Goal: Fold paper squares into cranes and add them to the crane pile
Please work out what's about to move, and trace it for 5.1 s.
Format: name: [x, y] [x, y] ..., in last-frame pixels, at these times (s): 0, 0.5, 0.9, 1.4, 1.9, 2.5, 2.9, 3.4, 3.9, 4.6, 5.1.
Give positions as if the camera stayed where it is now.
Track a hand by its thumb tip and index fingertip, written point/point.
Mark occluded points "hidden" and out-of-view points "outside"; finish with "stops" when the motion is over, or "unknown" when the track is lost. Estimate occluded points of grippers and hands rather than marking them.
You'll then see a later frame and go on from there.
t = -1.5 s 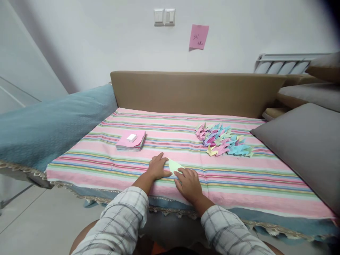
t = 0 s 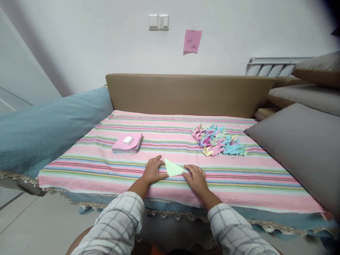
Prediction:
light green origami paper: [173, 169] [174, 170] [174, 171] [176, 177] [177, 183] [176, 181] [168, 180] [176, 173] [177, 172] [177, 167] [176, 167]
left hand: [167, 177]/[165, 165] [167, 176]/[167, 166] [165, 174]/[169, 168] [168, 176]/[169, 168] [172, 173]/[183, 166] [167, 169]/[173, 170] [149, 183]/[156, 182] [160, 174]/[164, 174] [159, 173]/[164, 172] [162, 172]/[160, 174] [161, 169]/[157, 174]
right hand: [184, 173]/[184, 167] [185, 175]/[183, 172] [187, 175]/[184, 176] [186, 177]/[183, 175] [184, 178]/[181, 176] [183, 177]/[180, 173] [184, 178]/[181, 171] [193, 171]/[189, 167] [198, 176]/[191, 172] [193, 173]/[194, 176] [192, 170]/[195, 175]

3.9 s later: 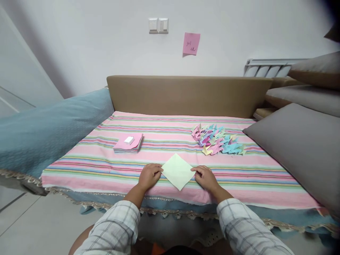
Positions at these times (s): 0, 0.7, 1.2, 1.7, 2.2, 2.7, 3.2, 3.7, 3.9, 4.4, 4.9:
left hand: [159, 172]/[164, 171] [163, 170]/[161, 173] [161, 168]/[158, 173] [161, 168]/[158, 173] [161, 168]/[159, 170] [171, 174]/[178, 171] [178, 186]/[178, 171] [178, 186]/[177, 171] [178, 186]/[177, 171] [178, 185]/[180, 171] [172, 185]/[169, 171]
right hand: [198, 174]/[190, 170] [193, 171]/[193, 174] [192, 169]/[195, 174] [192, 169]/[196, 174] [192, 169]/[195, 173] [193, 169]/[193, 170] [191, 173]/[189, 169] [181, 180]/[180, 173] [185, 178]/[184, 173] [195, 176]/[193, 174] [195, 177]/[193, 175]

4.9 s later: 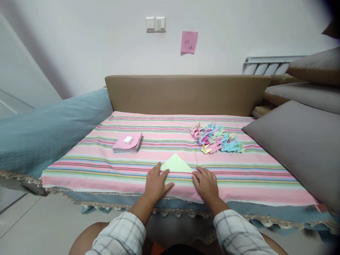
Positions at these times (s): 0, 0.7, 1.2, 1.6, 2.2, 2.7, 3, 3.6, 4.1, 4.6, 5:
light green origami paper: [176, 165] [175, 166] [176, 165] [176, 170] [176, 173] [177, 170] [177, 169] [176, 172] [176, 171] [175, 164] [174, 163]
left hand: [172, 184]/[169, 170] [159, 176]/[156, 171] [163, 170]/[163, 165] [157, 173]/[163, 174] [163, 174]/[164, 166] [177, 190]/[180, 184] [166, 178]/[171, 180] [159, 173]/[165, 173] [161, 173]/[163, 172] [163, 166]/[160, 170] [162, 167]/[159, 168]
right hand: [194, 176]/[193, 174] [194, 177]/[193, 174] [194, 176]/[193, 168] [196, 177]/[192, 174] [195, 178]/[191, 173] [196, 178]/[192, 174] [195, 180]/[193, 178] [194, 174]/[187, 169] [193, 173]/[189, 171] [190, 167]/[191, 170] [190, 168]/[192, 170]

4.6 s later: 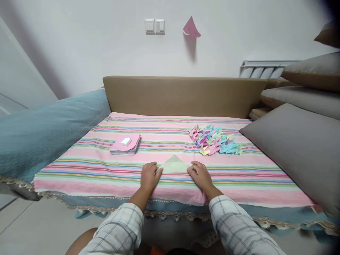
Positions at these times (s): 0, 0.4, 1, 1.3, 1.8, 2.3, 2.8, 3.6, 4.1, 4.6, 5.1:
left hand: [161, 168]/[159, 172] [161, 169]/[158, 171] [167, 174]/[173, 172] [169, 175]/[175, 173] [169, 175]/[175, 172] [169, 175]/[175, 172] [168, 175]/[175, 172] [168, 175]/[175, 172] [157, 178]/[162, 174] [148, 177]/[153, 176] [162, 173]/[161, 166]
right hand: [189, 169]/[190, 173] [188, 170]/[191, 173] [193, 171]/[187, 170] [192, 173]/[186, 170] [189, 175]/[183, 171] [185, 178]/[182, 171] [187, 174]/[185, 174] [186, 178]/[182, 172] [186, 177]/[183, 173] [186, 177]/[183, 173] [187, 175]/[185, 168]

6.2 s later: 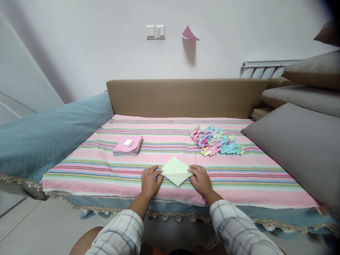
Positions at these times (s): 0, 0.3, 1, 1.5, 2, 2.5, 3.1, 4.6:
left hand: [161, 175]/[163, 172] [162, 173]/[161, 175] [165, 162]/[162, 166] [166, 165]/[164, 165] [169, 171]/[168, 166] [172, 179]/[172, 173] [169, 177]/[173, 174] [166, 178]/[174, 171]
right hand: [193, 176]/[187, 171] [192, 173]/[189, 171] [191, 165]/[189, 161] [178, 174]/[175, 168] [178, 174]/[176, 168] [179, 174]/[176, 169] [183, 174]/[182, 175] [179, 178]/[178, 177]

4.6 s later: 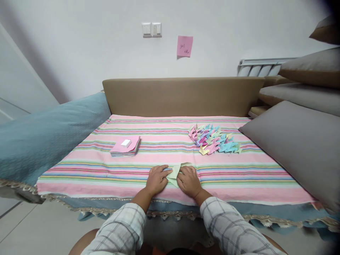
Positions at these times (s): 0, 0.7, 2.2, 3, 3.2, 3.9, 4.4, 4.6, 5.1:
left hand: [164, 178]/[173, 171] [168, 175]/[172, 173] [163, 182]/[168, 181] [172, 179]/[174, 175] [173, 182]/[173, 172] [174, 182]/[172, 171] [174, 182]/[172, 171] [174, 182]/[172, 170] [173, 179]/[172, 171]
right hand: [177, 178]/[176, 177] [183, 173]/[183, 177] [176, 186]/[174, 183] [194, 161]/[189, 158] [193, 158]/[185, 157] [182, 166]/[182, 159] [183, 167]/[180, 163] [183, 169]/[178, 165] [183, 170]/[177, 165]

